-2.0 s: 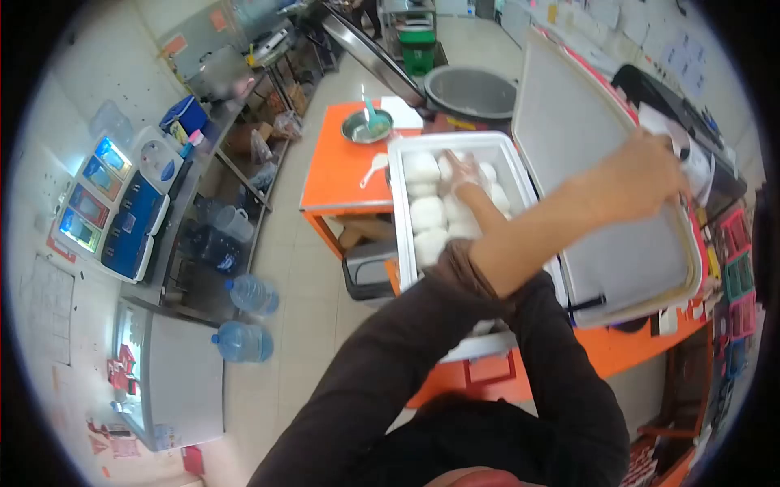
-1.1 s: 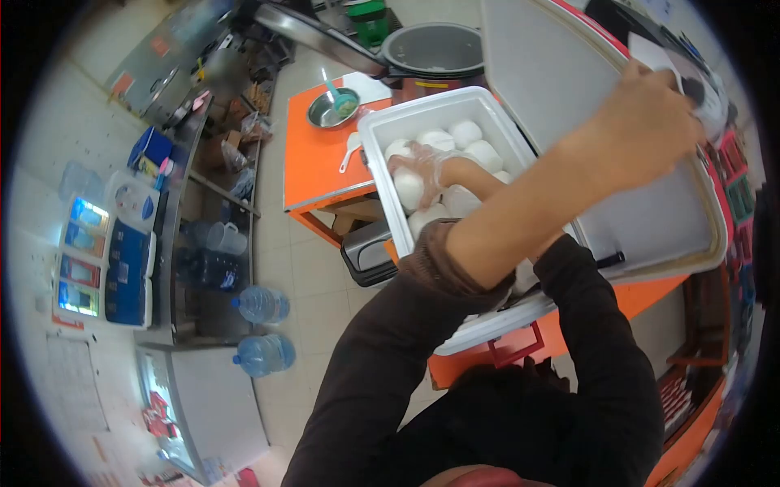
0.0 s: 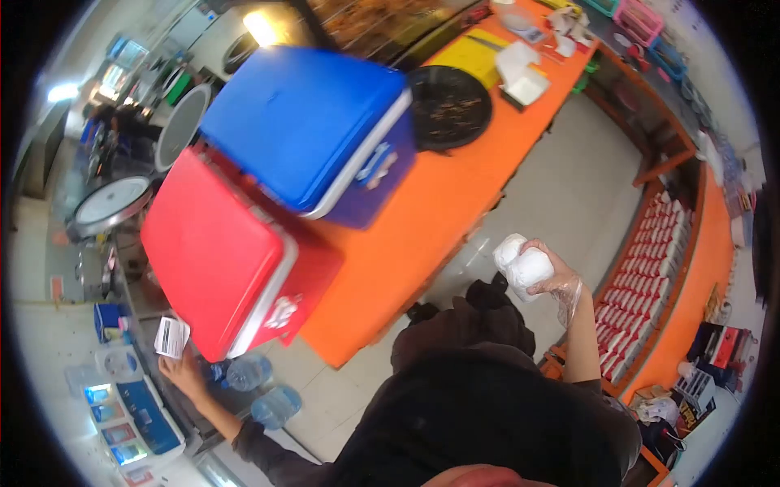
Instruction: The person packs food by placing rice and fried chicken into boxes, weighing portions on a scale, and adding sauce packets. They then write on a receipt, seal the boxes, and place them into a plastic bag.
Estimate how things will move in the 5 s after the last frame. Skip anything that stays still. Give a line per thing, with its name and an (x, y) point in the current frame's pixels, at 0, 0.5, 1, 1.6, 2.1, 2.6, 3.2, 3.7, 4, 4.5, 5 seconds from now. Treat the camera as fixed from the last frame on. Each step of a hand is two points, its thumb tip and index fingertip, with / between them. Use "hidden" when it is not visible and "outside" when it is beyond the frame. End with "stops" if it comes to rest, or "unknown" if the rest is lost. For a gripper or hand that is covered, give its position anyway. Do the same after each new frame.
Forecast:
white paper receipts: (172, 337) (368, 270) (526, 120) (526, 112) (476, 8) (376, 68) (411, 30) outside outside (348, 39) (325, 83)
wrapped rice ball: (511, 252) (557, 96) (521, 84) stops
wrapped rice ball: (530, 270) (570, 105) (564, 75) (560, 55) (564, 46) stops
sliding glass warmer door: hidden (349, 36) (349, 36) (349, 36) (349, 36) (357, 37) (383, 14) outside stops
black stone pestle: hidden (430, 84) (430, 84) (430, 84) (430, 84) (430, 84) (430, 84) (430, 84) (430, 84) (430, 84) (410, 84)
left hand: (183, 353)/(178, 346) (380, 281)/(364, 272) (523, 114)/(519, 118) (525, 103)/(522, 110) outside/(463, 2) (370, 54)/(326, 56) (413, 25)/(362, 30) outside outside (377, 39)/(337, 39) (338, 76)/(305, 83)
right hand: (529, 296)/(522, 251) (576, 119)/(560, 95) (545, 72)/(525, 67) (561, 54)/(551, 51) (591, 46)/(586, 43) (599, 46)/(597, 44) (479, 46)/(468, 44) (387, 11)/(374, 5) (390, 4)/outside (455, 103)/(435, 101) (406, 80)/(405, 76)

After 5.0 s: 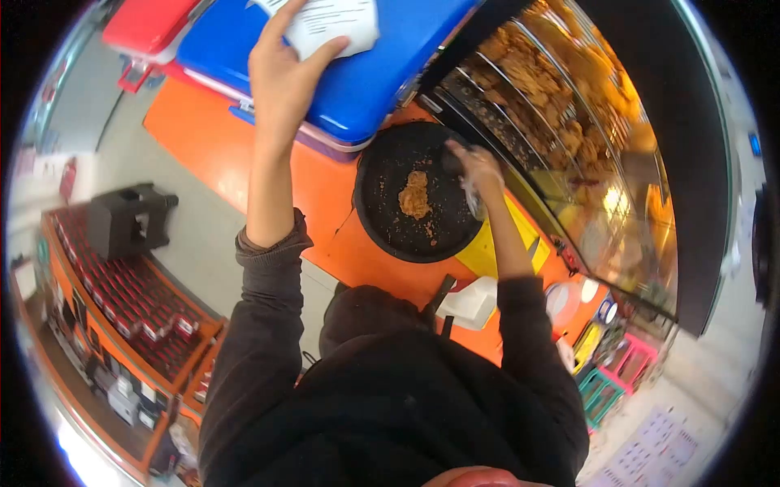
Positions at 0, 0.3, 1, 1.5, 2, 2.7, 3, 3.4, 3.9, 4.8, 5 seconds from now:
white paper receipts: (329, 22) (334, 43) (341, 48) (330, 35) (333, 22) (348, 21) (347, 20) (344, 17) (334, 14) (350, 19) (350, 16)
fried chicken piece: (414, 195) (414, 195) (414, 195) (414, 195) (420, 209) (453, 232) (522, 297) (523, 384) (515, 360) (482, 301) (481, 304)
black stone pestle: (453, 161) (408, 196) (416, 184) (439, 169) (469, 192) stops
left hand: (352, 39)/outside (334, 40)/outside (341, 43)/outside (336, 40)/outside (359, 44)/outside (362, 50)/outside (357, 49)/outside (348, 42)/outside (335, 36)/outside (364, 50)/outside (364, 49)/outside
right hand: (453, 156)/(467, 155) (403, 190)/(422, 178) (404, 180)/(426, 160) (435, 170)/(439, 161) (412, 227)/(411, 183) (436, 242)/(442, 212) (504, 311)/(513, 282) (526, 387)/(539, 375) (514, 382)/(519, 368) (498, 297)/(496, 294) (435, 221)/(440, 198)

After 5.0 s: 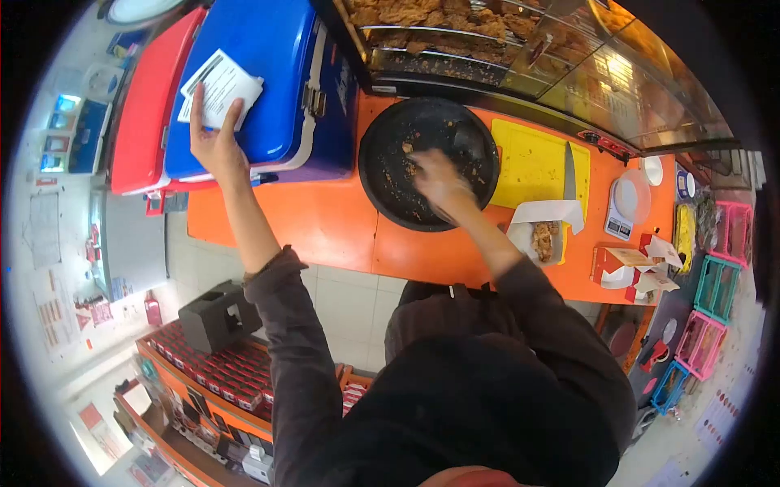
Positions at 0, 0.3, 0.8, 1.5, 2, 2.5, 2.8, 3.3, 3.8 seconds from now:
white paper receipts: (222, 91) (236, 92) (525, 69) (374, 65) (665, 164) (648, 135) (586, 105) (477, 72) (501, 161)
sliding glass warmer door: (603, 79) (603, 79) (610, 93) (452, 28) (398, 16) stops
sliding glass warmer door: hidden hidden (607, 92) (607, 92) (613, 95) (601, 88) (551, 60) (472, 26) (464, 36)
left hand: (244, 100)/(205, 85) (231, 105)/(213, 87) (556, 92)/(583, 82) (429, 74)/(431, 50) (667, 164)/(674, 167) (649, 136)/(652, 134) (595, 103)/(592, 92) (478, 62)/(489, 55) (501, 151)/(495, 124)
right hand: (429, 179)/(421, 157) (427, 169)/(425, 158) (581, 247)/(584, 241) (635, 238)/(636, 244) (640, 238)/(637, 243) (645, 248)/(640, 244) (685, 195)/(685, 179) (665, 51)/(649, 44) (665, 38)/(652, 32)

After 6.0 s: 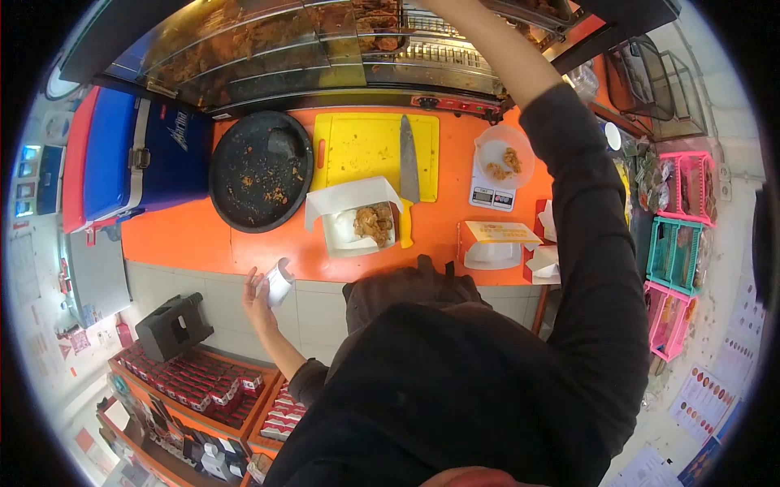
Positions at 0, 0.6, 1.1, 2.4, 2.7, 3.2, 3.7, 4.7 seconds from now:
white paper receipts: (278, 284) (298, 269) (303, 271) (308, 284) (365, 298) (449, 240) (448, 240) (388, 284)
clear plastic bowl: (503, 157) (503, 157) (503, 157) (503, 157) (503, 157) (541, 239) (527, 247) (498, 159)
small fried chicken bits: (502, 163) (504, 159) (500, 158) (500, 158) (500, 158) (532, 236) (517, 246) (507, 245)
left hand: (267, 280)/(254, 268) (284, 267)/(274, 253) (292, 270)/(281, 255) (299, 282)/(292, 259) (363, 269)/(379, 248) (463, 244)/(490, 228) (462, 240)/(491, 225) (368, 285)/(365, 267)
right hand: outside (504, 150)/(505, 141) (526, 159)/(526, 146) (551, 154)/(539, 173) (522, 171)/(517, 187) (567, 254)/(560, 242) (531, 273)/(554, 255) (518, 161)/(525, 158)

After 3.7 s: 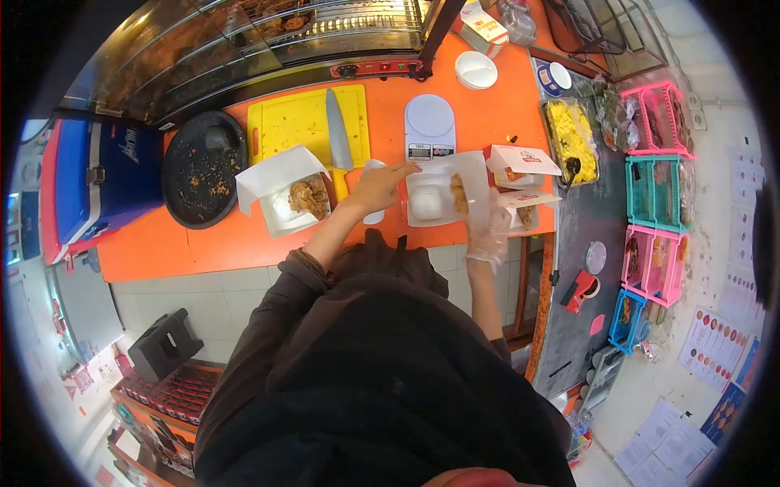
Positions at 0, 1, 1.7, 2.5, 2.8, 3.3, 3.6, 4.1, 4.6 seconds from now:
white paper receipts: (374, 195) (322, 252) (122, 96) (247, 28) (587, 66) (610, 75) (605, 71) (572, 101) (524, 157)
sliding glass warmer door: (207, 43) (207, 43) (203, 39) outside (340, 2) (340, 2) hidden hidden hidden
clear plastic bowl: (463, 189) (427, 110) stops
clear packet of green leaves: hidden hidden hidden hidden hidden hidden (611, 126) (478, 187) (478, 187)
dark red sauce packet: hidden hidden hidden hidden hidden hidden hidden (610, 152) (623, 207)
left hand: (389, 193)/(418, 172) (300, 255)/(299, 239) (108, 84)/(105, 82) (239, 12)/outside (579, 68)/(564, 23) (609, 88)/(606, 66) (604, 85)/(599, 54) (571, 114)/(569, 84) (523, 168)/(512, 138)
right hand: (476, 218)/(498, 193) (447, 108)/(456, 105) (444, 295)/(447, 289) (567, 220)/(562, 222) (589, 160)/(591, 162) (609, 126)/(617, 118) (609, 134)/(615, 136) (616, 152)/(618, 155) (632, 211)/(628, 203)

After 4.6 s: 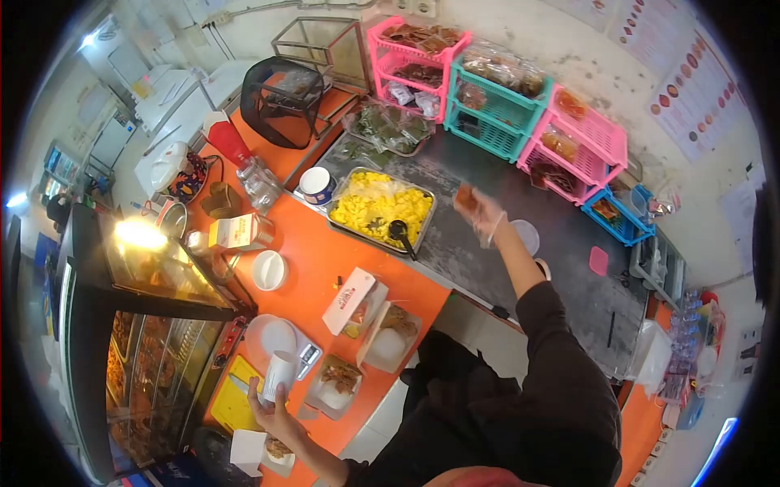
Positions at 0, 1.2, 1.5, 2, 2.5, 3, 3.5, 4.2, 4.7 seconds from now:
white paper receipts: (279, 375) (367, 275) (365, 292) (430, 237) (513, 157) (493, 191) (474, 237) (448, 250) (415, 265)
clear packet of green leaves: hidden hidden hidden (423, 114) (517, 173) (491, 202) (478, 253) stops
orange sauce packet: (569, 103) (569, 103) (569, 103) (569, 103) (569, 103) (577, 102) (616, 114) (577, 208) (563, 216)
left hand: (281, 388)/(258, 379) (363, 291)/(335, 294) (365, 308)/(335, 310) (432, 261)/(394, 248) (499, 181)/(499, 185) (490, 214)/(484, 214) (475, 258)/(469, 258) (444, 271)/(447, 257) (425, 285)/(409, 266)
right hand: (474, 189)/(464, 186) (424, 129)/(427, 126) (429, 118)/(431, 119) (421, 119)/(422, 112) (522, 172)/(515, 168) (570, 104)/(574, 89) (619, 115)/(616, 109) (591, 189)/(560, 186) (575, 195)/(545, 195)

